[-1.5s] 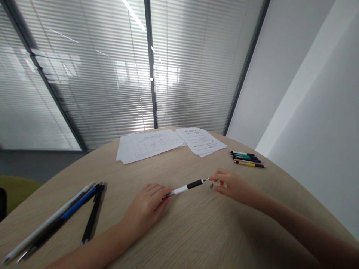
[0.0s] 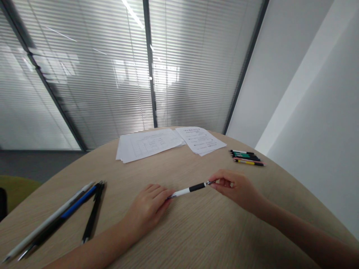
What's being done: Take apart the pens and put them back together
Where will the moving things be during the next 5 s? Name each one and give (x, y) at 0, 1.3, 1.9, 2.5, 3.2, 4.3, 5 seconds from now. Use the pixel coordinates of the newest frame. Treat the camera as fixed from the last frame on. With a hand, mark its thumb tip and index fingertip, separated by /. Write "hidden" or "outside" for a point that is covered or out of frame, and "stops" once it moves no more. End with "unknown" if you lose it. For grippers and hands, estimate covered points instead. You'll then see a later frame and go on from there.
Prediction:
white pen with black grip: (187, 191) (186, 196) (185, 204) (185, 200) (186, 203) stops
metal cone tip of white pen: (209, 182) (207, 192) (206, 200) (208, 196) (208, 199) (209, 198) (201, 213)
left hand: (170, 199)/(176, 195) (167, 199)/(171, 201) (170, 207)/(174, 207) (167, 203)/(171, 203) (168, 205)/(173, 206) (167, 203)/(172, 204) (169, 204)/(175, 203)
right hand: (213, 185)/(208, 185) (207, 192)/(209, 202) (202, 195)/(210, 211) (210, 186)/(203, 196) (208, 196)/(211, 207) (206, 202)/(207, 200) (204, 194)/(217, 219)

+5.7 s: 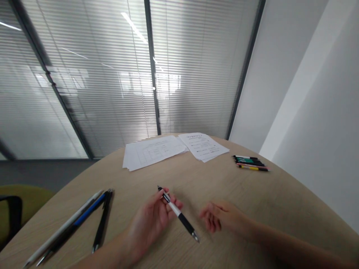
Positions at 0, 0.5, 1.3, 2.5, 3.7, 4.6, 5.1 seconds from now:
white pen with black grip: (178, 214) (156, 234) (156, 233) (179, 217) (252, 173) (251, 169) (251, 168)
metal cone tip of white pen: (196, 238) outside (163, 268) (198, 237) hidden hidden hidden
left hand: (165, 190)/(168, 193) (158, 188)/(149, 208) (156, 187)/(148, 206) (170, 196)/(170, 201) (178, 201)/(180, 202) (177, 201)/(182, 205) (177, 201)/(181, 206)
right hand: (205, 203)/(202, 221) (209, 194)/(206, 211) (208, 197)/(207, 212) (200, 222)/(202, 231) (262, 174)/(256, 176) (261, 170)/(255, 169) (260, 169)/(256, 169)

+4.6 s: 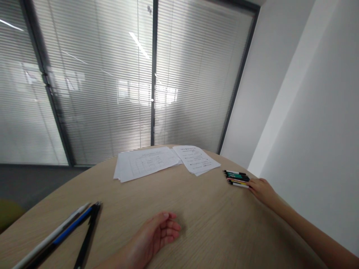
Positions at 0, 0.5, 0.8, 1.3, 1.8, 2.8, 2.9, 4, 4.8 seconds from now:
black pen barrel: (89, 235) (89, 235) (89, 235) (89, 235) (83, 257) (190, 212) (191, 213) (197, 211) (194, 211)
left hand: (172, 215)/(176, 220) (172, 216)/(175, 221) (173, 217)/(175, 222) (142, 201)/(136, 206) (104, 207)/(112, 205) (175, 214)/(164, 216) (176, 219)/(164, 217) (174, 219)/(167, 240) (170, 211)/(168, 239)
right hand: (251, 186)/(245, 186) (250, 185)/(246, 185) (245, 185)/(241, 182) (207, 210)/(202, 209) (208, 209)/(204, 209) (212, 201)/(205, 202) (212, 203)/(207, 217) (209, 209)/(214, 224) (208, 212)/(215, 225)

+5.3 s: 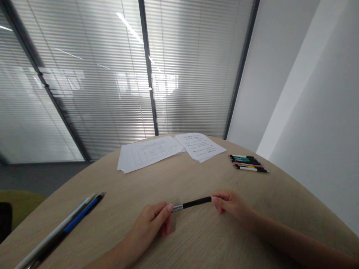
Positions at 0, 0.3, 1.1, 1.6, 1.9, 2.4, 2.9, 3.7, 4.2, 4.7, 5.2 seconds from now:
black pen barrel: (190, 204) (188, 207) (188, 206) (185, 201) (179, 194) (167, 185) (186, 204) (186, 206) (187, 208) (188, 214) (191, 224)
thin ink refill: hidden hidden hidden hidden (207, 193) (205, 182) (198, 192) (195, 198) (195, 198) (194, 198) (193, 208)
black rubber grip sleeve: (205, 200) (205, 200) (206, 201) (201, 198) (194, 193) (181, 183) (201, 210) (201, 211) (202, 214) (204, 222) (209, 239)
metal cone tip of black pen: hidden hidden hidden hidden hidden hidden (215, 195) (216, 189) (218, 189) stops
left hand: (172, 205)/(171, 231) (175, 221)/(176, 205) (175, 213)/(174, 220) (171, 199)/(168, 217) (164, 191)/(165, 203) (154, 185)/(154, 191) (166, 194)/(175, 195) (169, 196)/(171, 202) (169, 198)/(172, 204) (172, 200)/(174, 206) (176, 202)/(180, 210)
right hand: (210, 198)/(219, 209) (210, 197)/(220, 209) (212, 194)/(221, 212) (210, 198)/(210, 203) (212, 195)/(211, 195) (219, 184)/(218, 186) (215, 198)/(214, 200) (220, 191)/(213, 191) (226, 190)/(219, 190) (211, 208)/(210, 208) (211, 209)/(210, 214)

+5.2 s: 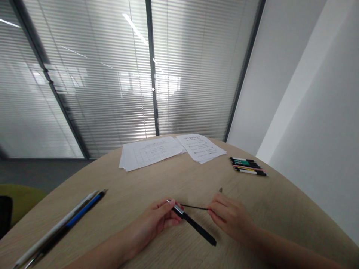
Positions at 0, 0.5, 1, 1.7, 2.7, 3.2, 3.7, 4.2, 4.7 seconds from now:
black pen barrel: (192, 223) (193, 239) (191, 230) (191, 230) (197, 237) (191, 226) (196, 211) (192, 212) (182, 188)
thin ink refill: (194, 207) (195, 216) (189, 206) (190, 206) (198, 216) (213, 187) stops
black rubber grip sleeve: (209, 238) (208, 261) (206, 248) (207, 249) (215, 257) (207, 242) (213, 215) (212, 212) (219, 183)
left hand: (178, 201)/(181, 209) (183, 213)/(183, 225) (176, 203)/(177, 211) (176, 203)/(178, 212) (181, 211)/(186, 220) (173, 200)/(178, 207) (179, 209)/(179, 204) (183, 217)/(182, 213) (170, 193)/(169, 202)
right hand: (211, 210)/(210, 214) (212, 211)/(211, 216) (220, 192)/(218, 195) (225, 189)/(221, 192) (214, 212)/(215, 219) (225, 187)/(224, 189) (221, 200)/(226, 218) (211, 211)/(218, 224) (222, 186)/(222, 189)

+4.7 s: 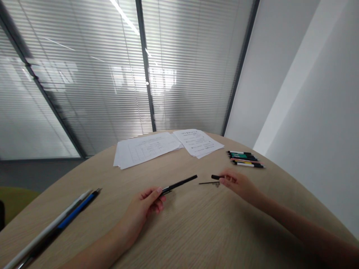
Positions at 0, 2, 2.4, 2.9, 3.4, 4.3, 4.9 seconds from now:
black pen barrel: (178, 184) (184, 201) (162, 198) (168, 194) (165, 191) (181, 208) (185, 212)
black rubber grip sleeve: (217, 177) (208, 189) stops
small white plastic pen insert: hidden hidden hidden (212, 244) (213, 236) (213, 218) (207, 229)
right hand: (219, 180)/(219, 183) (205, 217)/(203, 218) (207, 209)/(200, 207) (207, 225)/(200, 218) (214, 236)/(205, 239) (218, 224)/(219, 232) (212, 234)/(211, 242)

